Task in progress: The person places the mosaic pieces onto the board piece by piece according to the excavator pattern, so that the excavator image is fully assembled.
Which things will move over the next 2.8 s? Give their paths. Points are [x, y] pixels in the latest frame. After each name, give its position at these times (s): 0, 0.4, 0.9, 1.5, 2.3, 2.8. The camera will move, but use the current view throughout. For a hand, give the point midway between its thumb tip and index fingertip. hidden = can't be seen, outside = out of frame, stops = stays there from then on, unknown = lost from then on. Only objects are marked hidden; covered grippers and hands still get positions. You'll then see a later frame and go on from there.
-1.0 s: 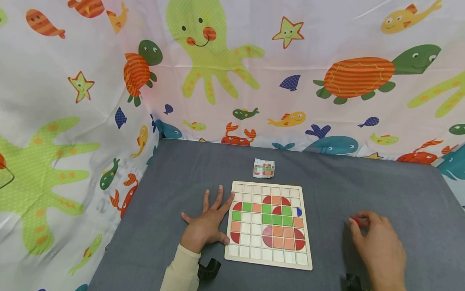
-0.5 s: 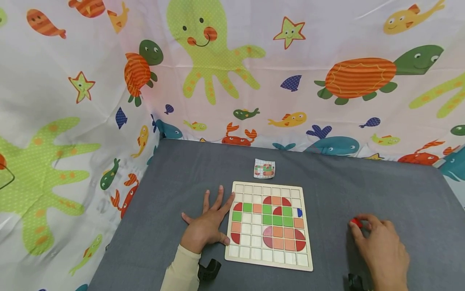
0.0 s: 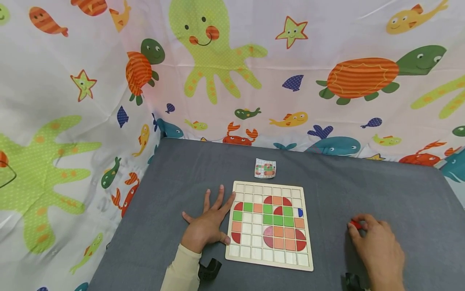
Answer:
red mosaic piece: [355, 224] [349, 224] [312, 218] [260, 233] [246, 238] [245, 238]
right hand: [350, 220] [346, 221] [311, 218] [262, 233] [246, 239] [245, 238]

